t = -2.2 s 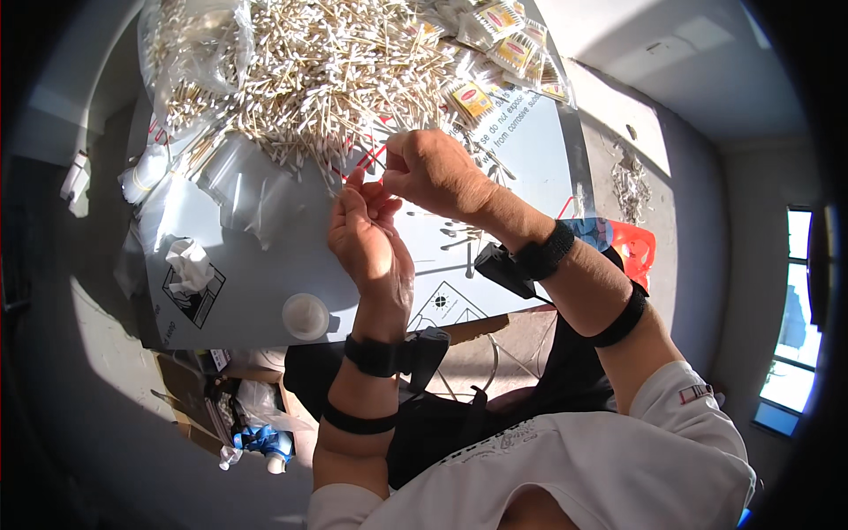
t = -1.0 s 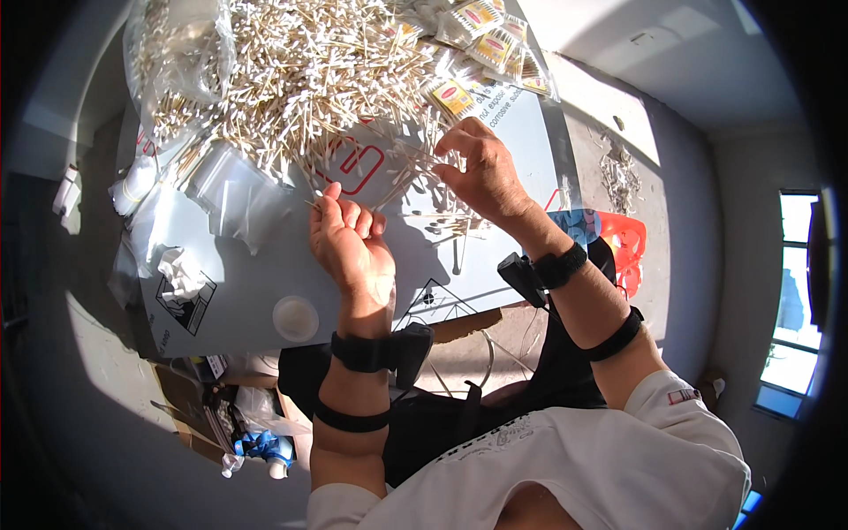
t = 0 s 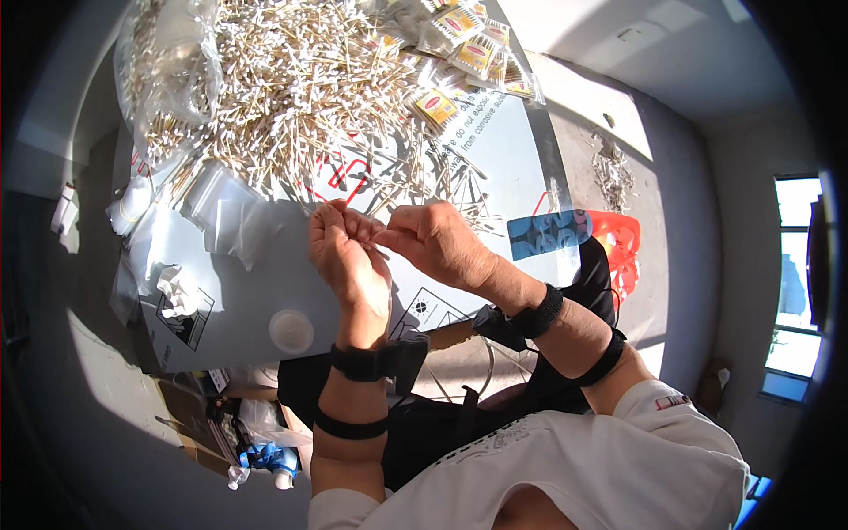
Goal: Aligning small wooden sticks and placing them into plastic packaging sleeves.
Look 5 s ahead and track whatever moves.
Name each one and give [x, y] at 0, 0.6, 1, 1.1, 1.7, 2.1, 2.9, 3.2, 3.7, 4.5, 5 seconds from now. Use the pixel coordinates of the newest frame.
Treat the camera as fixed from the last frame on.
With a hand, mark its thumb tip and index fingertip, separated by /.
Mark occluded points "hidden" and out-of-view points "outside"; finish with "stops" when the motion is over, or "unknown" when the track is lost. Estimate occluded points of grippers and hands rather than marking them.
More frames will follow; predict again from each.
small bunch of wooden cotton swabs: [355, 232] [343, 217] [338, 217] [337, 216] [346, 215] [341, 225] [336, 215] [335, 216] stops
left hand: [323, 203]/[342, 205] [320, 202]/[338, 204] [321, 202]/[338, 205] [326, 200]/[342, 204] [329, 195]/[347, 214] [313, 202]/[335, 211] [318, 197]/[337, 211] [318, 198]/[337, 211] [313, 199]/[331, 212] [310, 202]/[324, 227] [314, 201]/[328, 222]
right hand: [384, 236]/[399, 230] [430, 140]/[431, 143] [408, 165]/[412, 162] [408, 166]/[411, 160] [384, 157]/[386, 138] [386, 158]/[388, 155] [410, 157]/[410, 155] [390, 147]/[388, 125] [389, 158]/[382, 152] [340, 151]/[358, 144] [436, 181]/[432, 173]

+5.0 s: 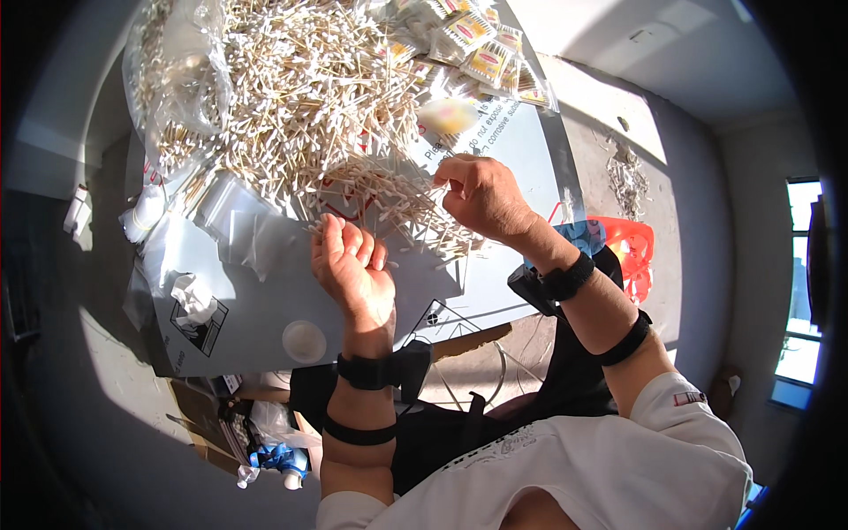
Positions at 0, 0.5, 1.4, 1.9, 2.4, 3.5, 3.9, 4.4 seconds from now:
left hand: [326, 214]/[340, 234] [323, 214]/[338, 238] [319, 214]/[334, 238] [317, 213]/[336, 246] [324, 210]/[339, 238] [322, 215]/[345, 224] [328, 210]/[355, 214] [302, 214]/[353, 209]
right hand: [447, 192]/[444, 184] [419, 157]/[426, 155] [425, 170]/[427, 152] [338, 111]/[337, 86] [354, 164]/[368, 158] [380, 214]/[390, 213] [419, 174]/[427, 177] [381, 236]/[385, 228]

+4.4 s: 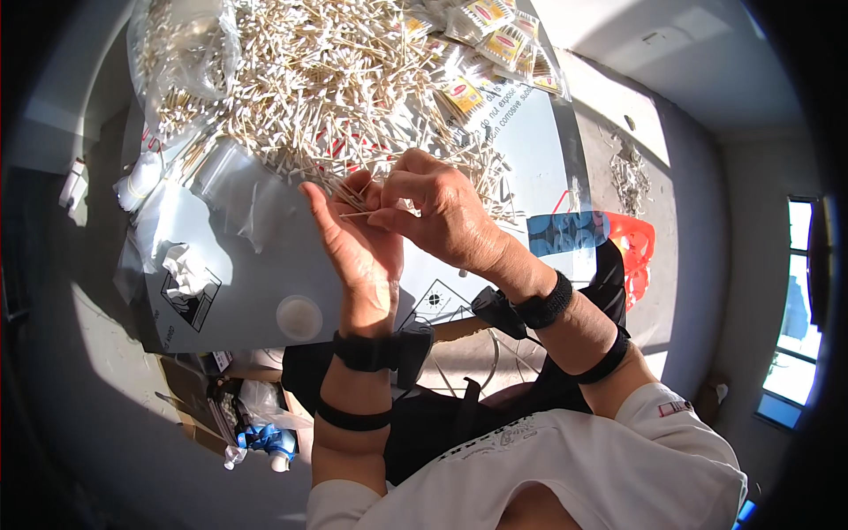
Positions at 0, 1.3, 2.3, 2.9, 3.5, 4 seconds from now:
small bunch of wooden cotton swabs: [355, 203] [327, 225] [334, 211] [329, 214] [330, 220] [324, 216]
left hand: [304, 184]/[358, 181] [262, 205]/[306, 216] [323, 175]/[341, 200] [301, 187]/[329, 204] [297, 190]/[326, 206] [304, 188]/[331, 202]
right hand: [386, 210]/[391, 201] [404, 186]/[406, 156] [359, 199]/[366, 188] [376, 97]/[380, 77] [430, 134]/[430, 130] [368, 106]/[367, 109]

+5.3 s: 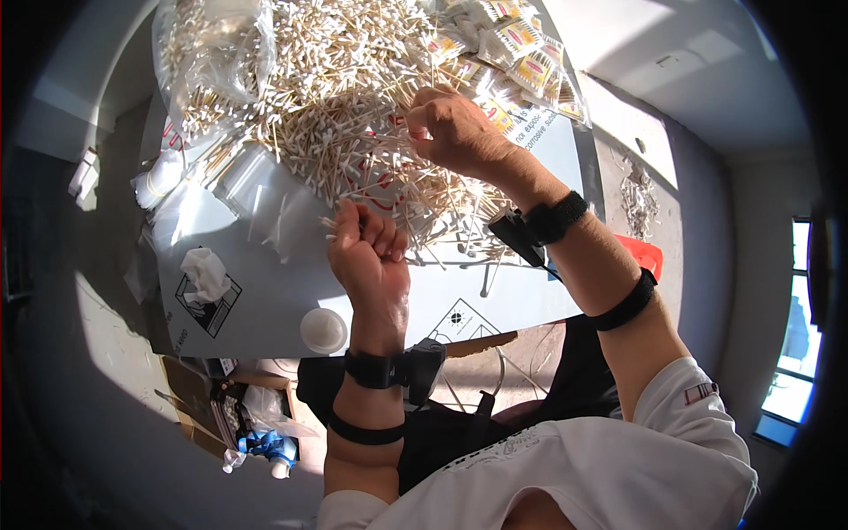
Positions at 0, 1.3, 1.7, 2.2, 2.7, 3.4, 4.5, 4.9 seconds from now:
right hand: [418, 142]/[423, 136] [452, 158]/[451, 146] [411, 145]/[415, 107] [426, 149]/[442, 132] [342, 106]/[371, 98] [473, 175]/[487, 160] [414, 123]/[421, 114] [360, 159]/[349, 141]

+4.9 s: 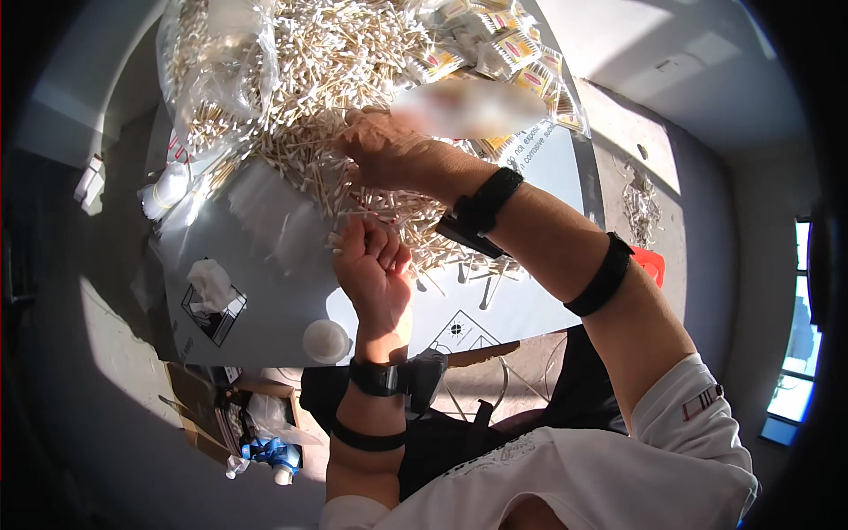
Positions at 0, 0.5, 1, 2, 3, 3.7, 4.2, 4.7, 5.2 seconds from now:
right hand: [362, 173]/[351, 155] [458, 162]/[450, 153] [364, 119]/[346, 88] [464, 162]/[459, 141] [493, 174]/[501, 153] [458, 192]/[459, 154] [463, 194]/[440, 179] [374, 148]/[382, 109] [354, 119]/[362, 109]

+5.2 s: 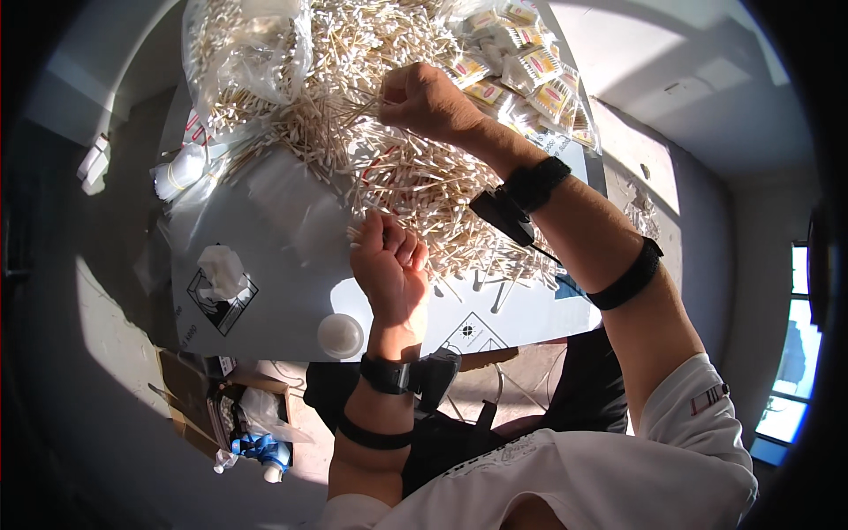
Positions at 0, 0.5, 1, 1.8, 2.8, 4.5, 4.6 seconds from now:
small bunch of wooden cotton swabs: [378, 238] [380, 238] [382, 237] [380, 236] [382, 238] [431, 241] [441, 252]
left hand: [368, 209]/[386, 229] [371, 207]/[389, 224] [372, 208]/[390, 226] [373, 206]/[391, 233] [371, 209]/[391, 230] [412, 201]/[450, 222] [422, 212]/[458, 235]
right hand: [385, 115]/[393, 106] [478, 141]/[477, 133] [480, 110]/[477, 107] [382, 113]/[387, 108] [391, 144]/[394, 141] [437, 233]/[439, 218] [448, 240]/[450, 227]

